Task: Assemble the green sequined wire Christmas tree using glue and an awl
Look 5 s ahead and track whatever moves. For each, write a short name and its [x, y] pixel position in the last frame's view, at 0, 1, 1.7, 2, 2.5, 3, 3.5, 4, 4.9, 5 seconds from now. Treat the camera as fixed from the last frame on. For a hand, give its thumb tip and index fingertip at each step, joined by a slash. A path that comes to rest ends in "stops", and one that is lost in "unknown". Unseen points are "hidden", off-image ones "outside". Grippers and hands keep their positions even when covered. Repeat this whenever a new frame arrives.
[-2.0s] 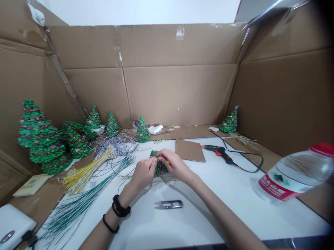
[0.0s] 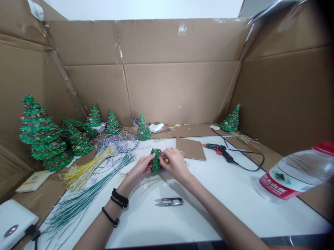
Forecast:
wooden-handled awl: [166, 160] [176, 159] [172, 162] [171, 155] [168, 159] [164, 163] hidden hidden [161, 167] [163, 166]
right hand: [161, 157]/[163, 161] [169, 150]/[168, 153] [165, 153]/[164, 156] [167, 150]/[166, 152] [162, 154]/[161, 157] [160, 159]/[160, 161] [158, 159]/[158, 161] [157, 159]/[158, 162] [163, 163]/[156, 163] [164, 161]/[157, 161]

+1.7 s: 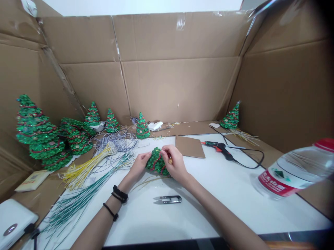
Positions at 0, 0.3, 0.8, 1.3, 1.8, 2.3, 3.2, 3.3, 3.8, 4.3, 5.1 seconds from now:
wooden-handled awl: [170, 160] [170, 154] [166, 157] [162, 161] hidden hidden [159, 166] [161, 165] [168, 160] hidden hidden
thin gold wire strand: hidden hidden hidden [180, 147] [179, 149] [179, 150] [178, 152] [178, 152] [172, 153] [166, 154] [166, 157]
left hand: [153, 152]/[154, 161] [153, 152]/[155, 160] [151, 153]/[151, 160] [153, 153]/[152, 160] [153, 153]/[154, 162] [153, 153]/[155, 162] [153, 154]/[152, 160] [153, 154]/[152, 162] [163, 161]/[163, 161] [161, 162]/[161, 165] [156, 161]/[159, 166]
right hand: [163, 152]/[161, 155] [166, 148]/[164, 151] [159, 152]/[159, 155] [158, 157]/[158, 160] [156, 157]/[156, 160] [155, 158]/[156, 161] [161, 162]/[154, 161] [162, 160]/[155, 159] [168, 157]/[161, 157] [166, 152]/[169, 155] [167, 151]/[169, 155]

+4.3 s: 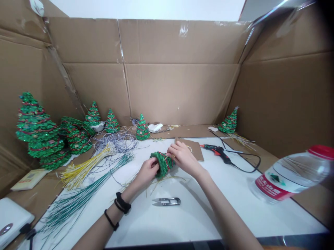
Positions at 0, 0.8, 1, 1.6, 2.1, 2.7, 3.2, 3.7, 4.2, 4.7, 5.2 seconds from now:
hot glue gun: [218, 151] [218, 151] [218, 151] [218, 151] [218, 151] [218, 151] [218, 151] [218, 151] [218, 151] [215, 147] [220, 142]
left hand: [162, 164]/[161, 167] [157, 163]/[159, 167] [159, 162]/[160, 165] [156, 162]/[159, 166] [159, 162]/[162, 165] [160, 162]/[160, 166] [161, 162]/[164, 163] [162, 163]/[164, 164] [163, 163]/[166, 162] [166, 165]/[166, 164] [168, 168]/[168, 167]
right hand: [167, 153]/[169, 157] [167, 153]/[169, 157] [169, 152]/[171, 156] [170, 153]/[172, 157] [167, 157]/[170, 160] [166, 157]/[168, 161] [165, 158]/[167, 161] [163, 159]/[165, 163] [162, 159]/[166, 165] [214, 146]/[219, 145] [218, 146]/[223, 148]

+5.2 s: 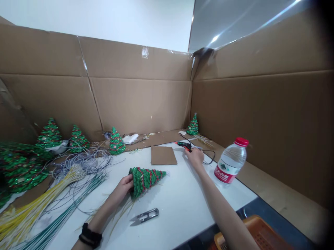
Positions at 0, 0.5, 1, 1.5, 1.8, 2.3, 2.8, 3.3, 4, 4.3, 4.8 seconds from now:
hot glue gun: [186, 146] [154, 156] [150, 160] [151, 161] [150, 161] [151, 161] [151, 161] [180, 145] [184, 151] stops
right hand: [186, 149]/[190, 151] [157, 162]/[158, 152] [154, 166]/[154, 156] [154, 166]/[154, 157] [154, 166]/[154, 157] [154, 165]/[154, 157] [156, 165]/[154, 156] [180, 150]/[184, 149] [183, 152]/[189, 151] [165, 154]/[164, 151] [138, 172]/[133, 171]

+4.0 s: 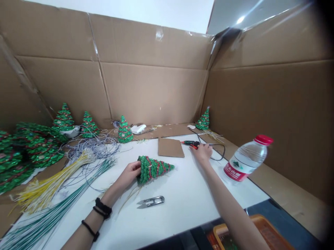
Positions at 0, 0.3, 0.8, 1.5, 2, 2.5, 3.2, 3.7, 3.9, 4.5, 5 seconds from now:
green sequined Christmas tree: [153, 169] [153, 169] [148, 171] [146, 173] [146, 171] [146, 171] [147, 170] stops
left hand: [148, 168]/[150, 167] [147, 168]/[151, 167] [146, 168]/[150, 168] [146, 168]/[147, 170] [146, 170]/[147, 170] [146, 170]/[146, 171] [147, 170]/[151, 167] [148, 169]/[151, 165] [149, 168]/[151, 164] [145, 164]/[149, 160] [145, 166]/[148, 161]
right hand: [192, 145]/[198, 145] [174, 146]/[173, 143] [147, 161]/[142, 158] [146, 163]/[142, 161] [145, 165]/[140, 160] [145, 166]/[139, 160] [147, 164]/[142, 159] [145, 165]/[143, 159] [146, 163]/[143, 158] [145, 159]/[142, 156] [144, 159]/[141, 156]

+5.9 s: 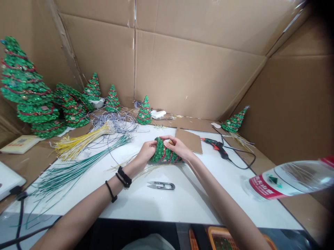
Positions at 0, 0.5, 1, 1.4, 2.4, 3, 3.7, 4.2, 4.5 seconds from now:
wooden-handled awl: [171, 142] [170, 142] [170, 142] [179, 140] [192, 147] [189, 148] [188, 147] [186, 149] [184, 148]
left hand: [162, 148]/[165, 145] [160, 149]/[166, 145] [160, 148]/[165, 145] [163, 150]/[166, 146] [155, 145]/[159, 150] [159, 150]/[165, 146] [158, 152]/[165, 151] [159, 153]/[158, 157] [159, 154]/[152, 156]
right hand: [163, 142]/[160, 139] [163, 143]/[160, 140] [163, 143]/[160, 140] [172, 137]/[172, 131] [195, 133]/[181, 149] [188, 137]/[177, 152] [178, 140]/[172, 153] [174, 141]/[170, 157] [172, 140]/[169, 156]

